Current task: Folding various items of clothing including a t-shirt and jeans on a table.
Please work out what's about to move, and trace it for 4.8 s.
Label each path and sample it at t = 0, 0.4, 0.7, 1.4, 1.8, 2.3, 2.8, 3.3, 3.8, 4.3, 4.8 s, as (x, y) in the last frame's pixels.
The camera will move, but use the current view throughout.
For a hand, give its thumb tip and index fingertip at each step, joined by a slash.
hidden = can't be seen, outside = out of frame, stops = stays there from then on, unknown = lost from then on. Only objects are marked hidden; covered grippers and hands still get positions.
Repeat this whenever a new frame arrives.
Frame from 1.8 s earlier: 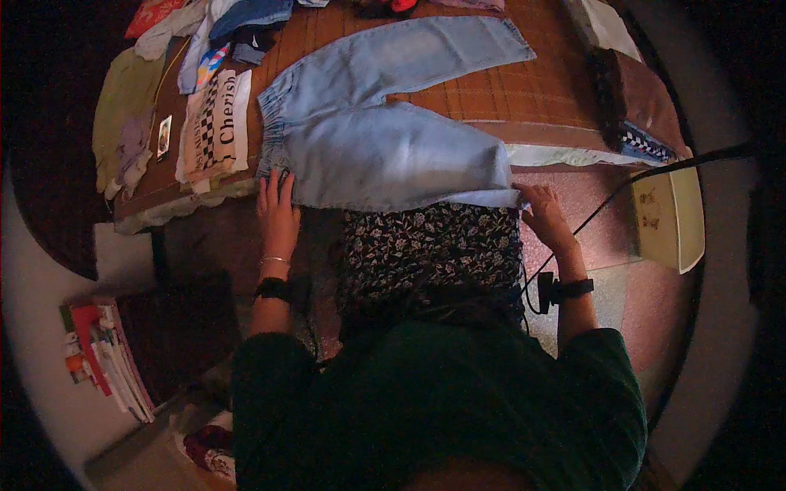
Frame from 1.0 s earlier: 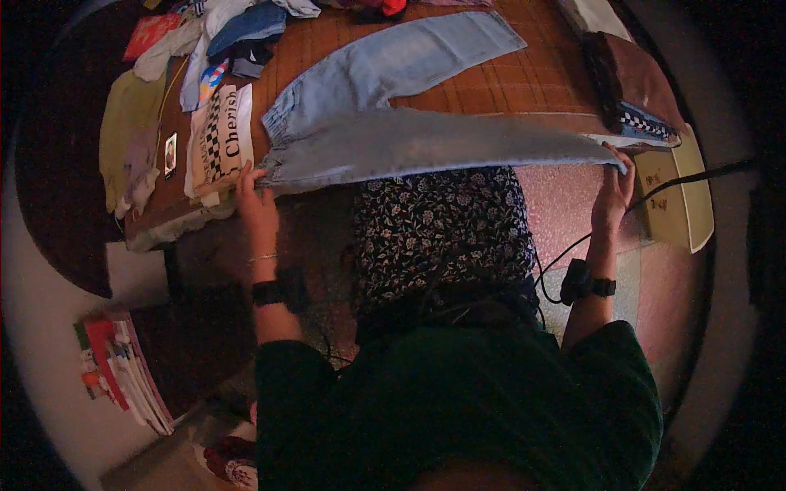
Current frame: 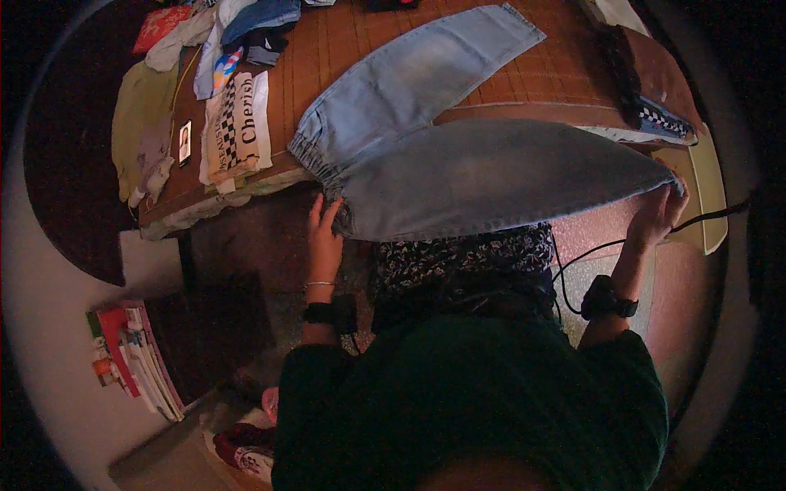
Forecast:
light blue jeans with pocket logo: (424, 147) (418, 134) (423, 111) (420, 80) (416, 82) (448, 97) (453, 94) (441, 95) (439, 93) stops
left hand: (338, 229)/(339, 204) (305, 214)/(301, 203) (296, 190)/(292, 181) (283, 143)/(284, 146) (302, 177)/(290, 167) (315, 105)/(295, 100) (333, 123)/(325, 114) (300, 109)/(290, 112) (286, 117)/(275, 124) (295, 115)/(276, 117) (296, 114)/(283, 114)
right hand: (666, 181)/(672, 171) (662, 157)/(668, 147) (629, 88)/(633, 78) (512, 16)/(517, 10) (520, 38)/(527, 33) (581, 94)/(590, 90) (582, 96)/(591, 91) (583, 93)/(590, 89) (573, 90)/(578, 79) (566, 86)/(568, 71) (559, 73)/(559, 57)

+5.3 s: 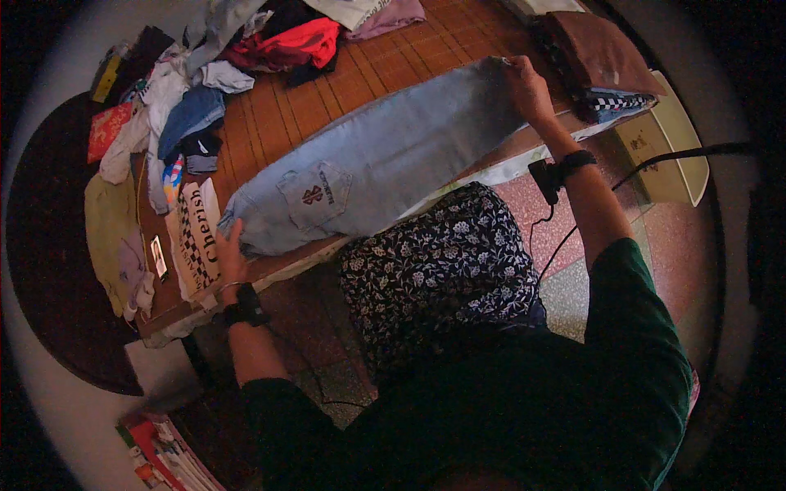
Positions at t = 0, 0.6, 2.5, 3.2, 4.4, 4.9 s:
light blue jeans with pocket logo: (375, 150) (375, 148) (382, 153) (384, 154) (359, 167) (343, 177)
left hand: (239, 222)/(230, 223) (245, 203)/(225, 200) (377, 195)/(344, 169) (378, 180)/(348, 160) (416, 166)/(412, 145) (428, 174)/(422, 163)
right hand: (506, 73)/(511, 64) (496, 79)/(499, 63) (511, 107)/(522, 92) (522, 116)/(515, 102) (386, 116)/(383, 111) (346, 173)/(353, 135)

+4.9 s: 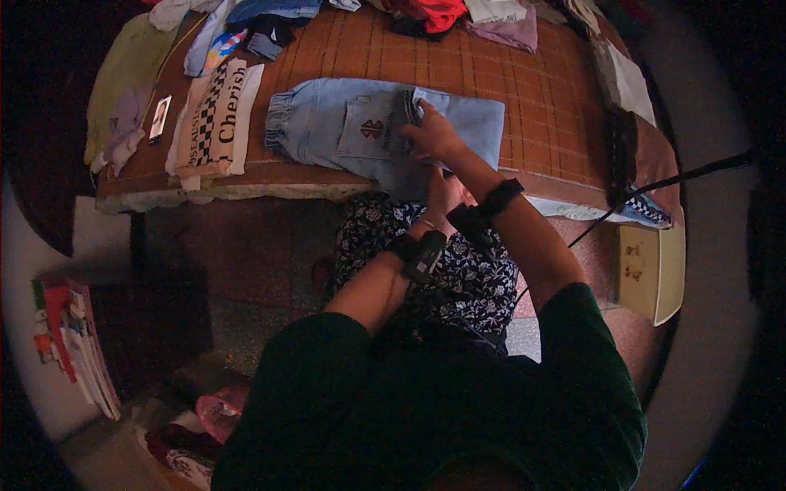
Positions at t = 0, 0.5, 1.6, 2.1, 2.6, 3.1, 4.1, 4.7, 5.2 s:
light blue jeans with pocket logo: (391, 133) (392, 132) (400, 134) (402, 132) (443, 150) (404, 136) (386, 137) (401, 131) (401, 131)
left hand: (464, 174)/(462, 161) (464, 199)/(469, 188) (447, 133)/(427, 101) (455, 122)/(433, 93) (489, 147)/(486, 130) (414, 157)/(427, 143) (363, 179)/(381, 180) (388, 121)/(382, 91) (382, 112)/(375, 83)
right hand: (402, 130)/(423, 103) (405, 127)/(414, 105) (481, 137)/(497, 113) (501, 141)/(493, 139) (538, 123)/(529, 121) (377, 81)/(380, 89) (403, 100)/(391, 100) (408, 146)/(413, 117) (378, 185)/(378, 147)

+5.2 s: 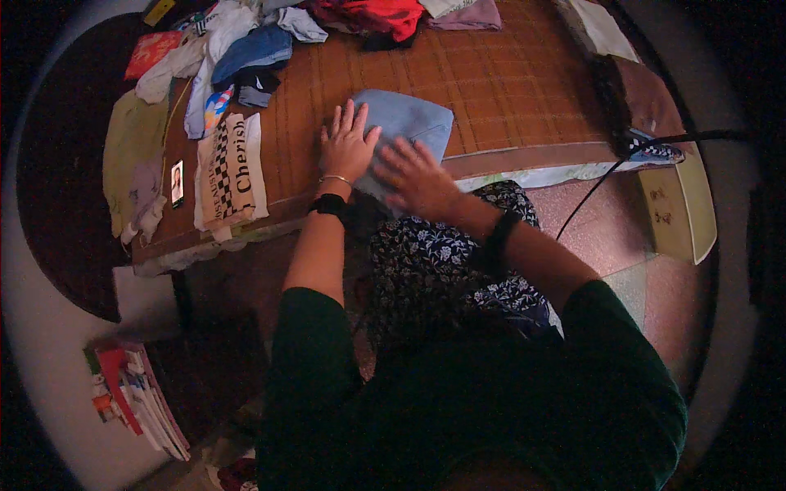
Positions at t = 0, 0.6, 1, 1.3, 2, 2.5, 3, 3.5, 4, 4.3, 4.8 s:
light blue jeans with pocket logo: (393, 141) (394, 151) (404, 170) (442, 188) (478, 169) (496, 162) (537, 106) (569, 17) outside (604, 27) (610, 26)
left hand: (377, 130)/(363, 105) (357, 138)/(329, 121) (361, 156)/(340, 157) (395, 160)/(369, 156) (412, 131)/(390, 125) (432, 136)/(417, 123) (412, 128)/(401, 126) (463, 146)/(439, 121) (463, 147)/(440, 123) unknown
right hand: (391, 198)/(382, 163) (424, 188)/(423, 171) (444, 166)/(443, 158) (466, 186)/(450, 182) (491, 168)/(480, 158) (505, 160)/(495, 151) (531, 101)/(514, 98) (567, 5)/(561, 9) outside (594, 57)/(604, 48) (614, 35)/(633, 43)

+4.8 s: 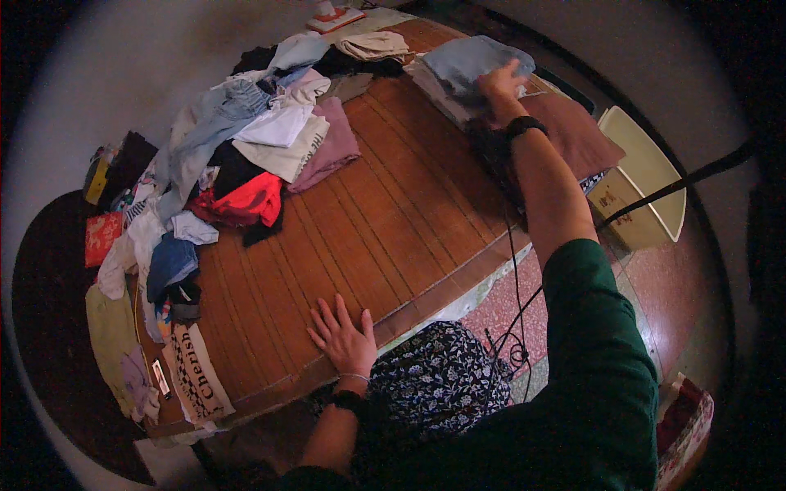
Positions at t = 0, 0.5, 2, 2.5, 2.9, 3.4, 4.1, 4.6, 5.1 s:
light blue jeans with pocket logo: (473, 66) (478, 69) (488, 74) stops
cream printed t-shirt with grey pocket: (287, 152) (287, 152) (284, 150) (292, 186) (489, 237) (430, 305) outside outside (187, 472)
right hand: (485, 71)/(509, 64) (461, 113)/(473, 89) (285, 179)/(290, 164) (331, 161)/(333, 157) (360, 29)/(375, 34) (566, 105)/(542, 119) (181, 347)/(146, 230) unknown

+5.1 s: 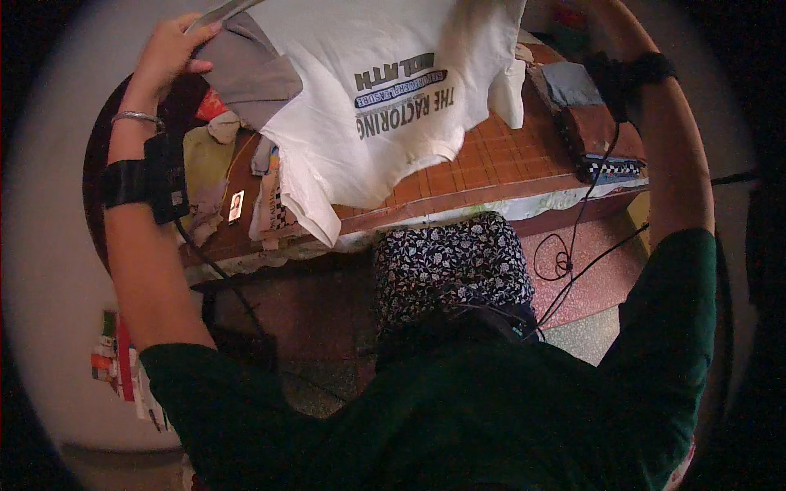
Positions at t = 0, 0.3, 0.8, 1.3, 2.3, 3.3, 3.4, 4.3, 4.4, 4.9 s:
cream printed t-shirt with grey pocket: (387, 92) (399, 103) (433, 72) (418, 179) (423, 188) (418, 193) (420, 192) (415, 179) stops
left hand: (218, 21)/(216, 23) (269, 34)/(267, 33) (326, 48)/(330, 40) (320, 222)/(319, 219) (368, 235)/(365, 227) (362, 247)/(368, 246) (359, 244)/(365, 243) (360, 224)/(357, 233) (361, 222)/(359, 228) (389, 215)/(383, 213)
right hand: outside outside (499, 46)/(484, 38) (423, 243)/(419, 221) (508, 207)/(507, 202) (511, 195)/(500, 193) (509, 187)/(499, 186) (490, 180)/(501, 173) (493, 181)/(505, 175) (481, 171)/(479, 156)

